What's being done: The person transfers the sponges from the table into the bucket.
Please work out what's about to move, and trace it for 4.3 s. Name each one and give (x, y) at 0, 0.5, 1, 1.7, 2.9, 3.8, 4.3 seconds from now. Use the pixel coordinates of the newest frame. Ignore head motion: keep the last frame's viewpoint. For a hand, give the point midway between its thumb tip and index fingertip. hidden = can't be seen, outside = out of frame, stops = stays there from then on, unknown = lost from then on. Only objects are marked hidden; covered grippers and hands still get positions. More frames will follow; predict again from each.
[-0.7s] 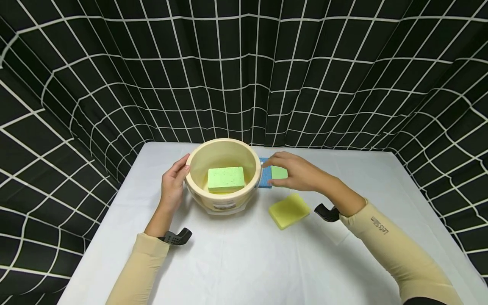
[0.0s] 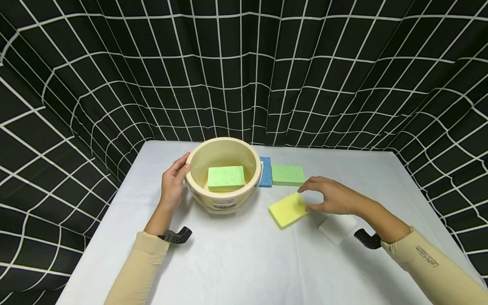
white sponge: (337, 228) (337, 228) (334, 228) (335, 228) (333, 221) (318, 206) (308, 181)
right hand: (307, 201) (318, 220) (330, 235) (334, 233) (331, 222) (313, 205) (304, 182)

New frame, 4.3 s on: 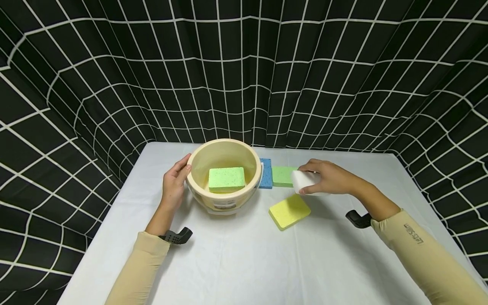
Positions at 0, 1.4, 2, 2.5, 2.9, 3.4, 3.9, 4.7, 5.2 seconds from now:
white sponge: (307, 181) (258, 146) (230, 150) (220, 161) (223, 166) (226, 175) stops
right hand: (304, 183) (256, 147) (227, 150) (214, 161) (217, 166) (219, 170) (220, 165) (258, 169) (277, 184)

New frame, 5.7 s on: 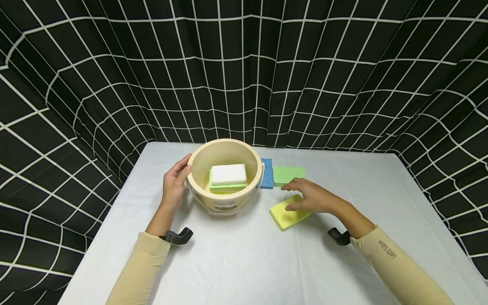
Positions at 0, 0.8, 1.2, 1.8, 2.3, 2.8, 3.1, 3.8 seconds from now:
yellow sponge: (291, 213) (290, 212) (290, 212) (290, 211) (289, 211) (292, 198) (291, 188) (290, 164)
right hand: (288, 199) (290, 216) (290, 216) (289, 216) (289, 213) (291, 199) (290, 189) (287, 165)

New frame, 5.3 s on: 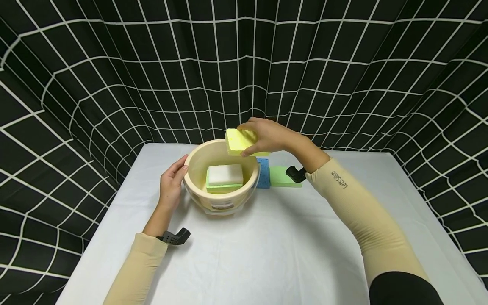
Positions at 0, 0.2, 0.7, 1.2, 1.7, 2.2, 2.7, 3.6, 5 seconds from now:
yellow sponge: (245, 142) (237, 144) (226, 147) (218, 153) (219, 158) (220, 164) stops
right hand: (243, 143) (236, 144) (225, 148) (215, 153) (216, 157) (218, 164) (218, 169) (227, 159) (274, 154)

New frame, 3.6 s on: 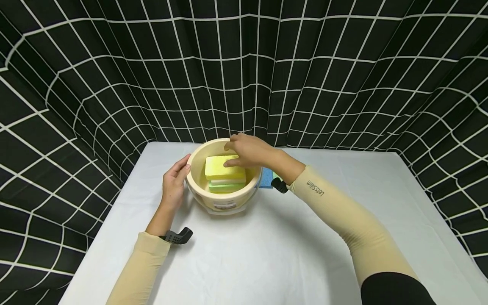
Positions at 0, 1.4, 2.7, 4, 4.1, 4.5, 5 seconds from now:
right hand: (230, 158) (277, 154) (282, 176) (284, 177) (283, 177) (283, 176) (288, 172)

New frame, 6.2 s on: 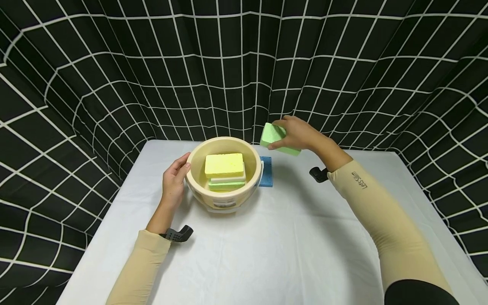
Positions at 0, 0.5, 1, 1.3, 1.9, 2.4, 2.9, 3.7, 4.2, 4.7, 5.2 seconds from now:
green sponge: (280, 139) (253, 136) (229, 144) (223, 152) (223, 161) stops
right hand: (276, 135) (248, 134) (224, 144) (217, 152) (216, 158) (217, 161) (219, 155) (249, 130) (264, 133) (265, 149) (264, 159)

